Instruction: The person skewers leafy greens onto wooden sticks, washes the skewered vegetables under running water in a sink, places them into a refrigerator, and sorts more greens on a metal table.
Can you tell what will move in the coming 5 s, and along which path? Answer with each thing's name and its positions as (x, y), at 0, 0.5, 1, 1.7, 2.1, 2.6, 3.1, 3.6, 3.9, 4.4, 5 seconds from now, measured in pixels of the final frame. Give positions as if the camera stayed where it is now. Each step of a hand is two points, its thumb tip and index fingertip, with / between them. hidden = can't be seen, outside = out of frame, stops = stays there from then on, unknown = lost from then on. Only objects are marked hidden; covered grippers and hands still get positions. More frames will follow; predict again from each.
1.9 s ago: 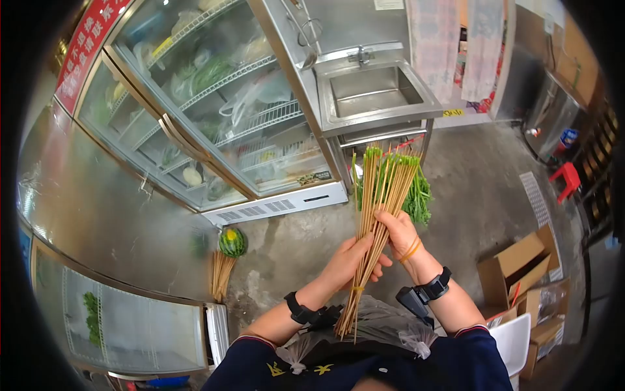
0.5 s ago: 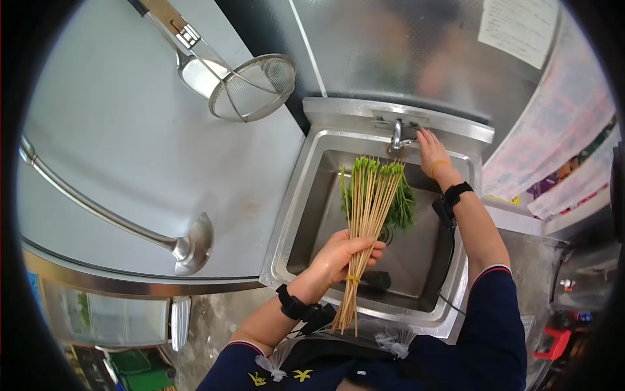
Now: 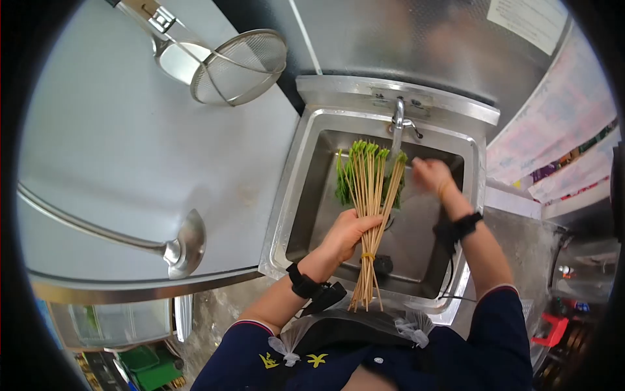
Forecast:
bundle of skewered leafy greens: (369, 202) (401, 223) (395, 221) (397, 220) (388, 215) (366, 212) (388, 211) (386, 209) (376, 207) (391, 211) (371, 207)
left hand: (380, 215)/(381, 214) (407, 233)/(409, 245) (388, 210)/(389, 232) (392, 204)/(386, 227) (392, 203)/(395, 228) (371, 210)/(383, 218) (394, 212)/(401, 219) (392, 206)/(394, 222) (381, 204)/(385, 218) (394, 208)/(396, 222) (371, 208)/(379, 214)
right hand: (413, 158)/(413, 175) (407, 204)/(399, 202) (393, 205)/(389, 203) (395, 204)/(393, 200) (388, 197)/(383, 193) (379, 193)/(368, 198) (397, 191)/(390, 195) (387, 192)/(387, 187) (380, 191)/(380, 186) (392, 193)/(392, 188) (377, 184)/(372, 182)

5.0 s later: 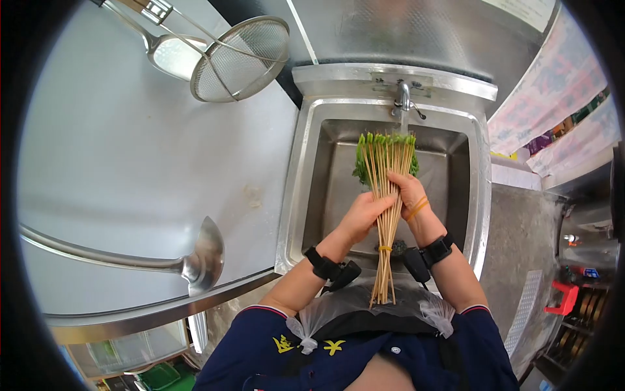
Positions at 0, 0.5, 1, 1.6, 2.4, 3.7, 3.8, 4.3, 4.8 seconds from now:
bundle of skewered leafy greens: (388, 193) (381, 192) (403, 191) (406, 193) (386, 191) (385, 189) (388, 189) (390, 189) (403, 189)
left hand: (390, 193)/(398, 198) (386, 194)/(392, 193) (411, 192)/(416, 197) (409, 187)/(416, 200) (390, 191)/(395, 195) (393, 190)/(398, 189) (397, 191)/(402, 190) (401, 190)/(404, 187) (412, 195)/(416, 190)
right hand: (391, 169)/(385, 168) (389, 165)/(378, 167) (407, 167)/(402, 169) (407, 173)/(404, 172) (389, 170)/(385, 166) (400, 162)/(385, 164) (403, 162)/(388, 164) (409, 161)/(393, 163) (420, 165)/(407, 166)

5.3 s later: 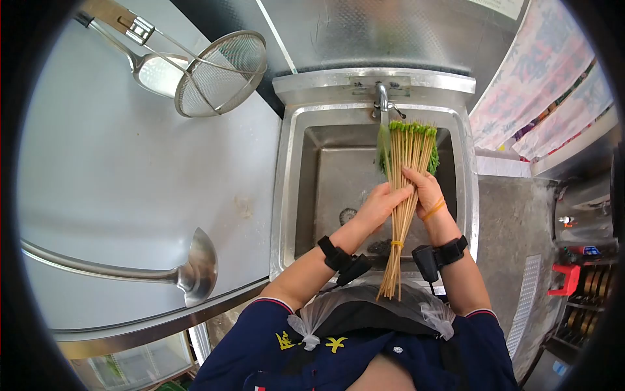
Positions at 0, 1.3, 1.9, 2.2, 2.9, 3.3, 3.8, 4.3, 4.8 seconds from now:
bundle of skewered leafy greens: (405, 186) (369, 188) (373, 187) (384, 188) (369, 188) (379, 187) (404, 189) (385, 189) (371, 188)
left hand: (408, 185)/(413, 187) (373, 191)/(380, 191) (378, 191)/(385, 190) (391, 193)/(395, 190) (379, 196)/(381, 185) (391, 196)/(393, 185) (402, 185)/(412, 194) (380, 183)/(394, 193) (371, 189)/(380, 190)
right hand: (406, 166)/(402, 163) (373, 165)/(368, 167) (382, 164)/(372, 166) (393, 165)/(382, 168) (380, 163)/(374, 166) (390, 162)/(383, 165) (409, 166)/(407, 168) (382, 175)/(382, 173) (371, 171)/(366, 168)

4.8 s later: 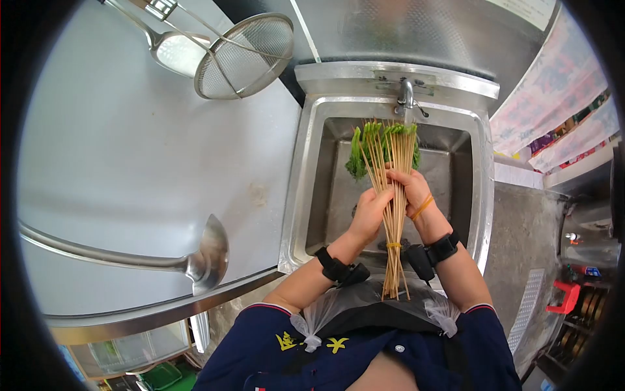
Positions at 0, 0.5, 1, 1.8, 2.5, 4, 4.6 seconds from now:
bundle of skewered leafy greens: (391, 185) (409, 187) (392, 185) (403, 187) (400, 186) (408, 190) (393, 188)
left hand: (392, 186)/(400, 188) (412, 191)/(420, 190) (400, 192)/(406, 188) (409, 195)/(415, 192) (407, 196)/(412, 189) (398, 189)/(409, 194) (396, 191)/(404, 193)
right hand: (392, 168)/(387, 164) (419, 166)/(407, 165) (406, 161)/(391, 167) (413, 165)/(402, 173) (423, 159)/(404, 167) (407, 175)/(405, 168) (406, 165)/(393, 166)

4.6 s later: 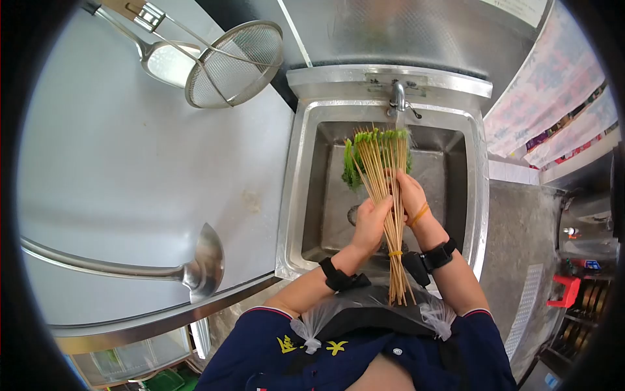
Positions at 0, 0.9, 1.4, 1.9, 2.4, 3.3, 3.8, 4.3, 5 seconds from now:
bundle of skewered leafy greens: (386, 192) (424, 192) (401, 189) (408, 192) (411, 190) (413, 188) (408, 189) (403, 188) (389, 190)
left hand: (389, 195)/(397, 196) (420, 189)/(431, 199) (397, 182)/(406, 196) (405, 183)/(408, 202) (403, 183)/(405, 203) (404, 184)/(403, 201) (391, 185)/(388, 197) (395, 182)/(405, 193) (391, 189)/(399, 191)
right hand: (399, 168)/(386, 169) (426, 174)/(425, 173) (399, 175)/(400, 166) (403, 180)/(405, 171) (403, 176)/(408, 167) (404, 177)/(411, 165) (398, 178)/(406, 167) (401, 173)/(404, 166) (401, 170)/(391, 166)

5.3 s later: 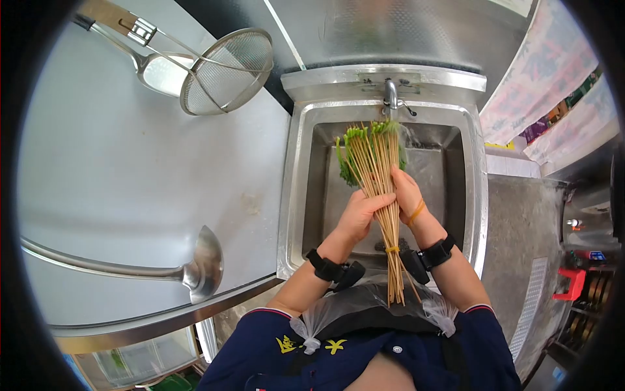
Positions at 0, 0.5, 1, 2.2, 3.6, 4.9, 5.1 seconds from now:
bundle of skewered leafy greens: (380, 187) (391, 189) (401, 186) (394, 172) (351, 286) outside outside
faucet lever handle: (409, 109) (409, 109) (409, 109) (409, 106) (404, 97) stops
left hand: (388, 190)/(394, 185) (396, 193)/(406, 189) (405, 181)/(414, 184) (392, 186)/(395, 189) (326, 331)/(335, 333) outside outside
right hand: (393, 165)/(379, 166) (409, 167)/(391, 170) (455, 159)/(438, 168) (421, 100)/(418, 104) (345, 276)/(342, 253) outside outside

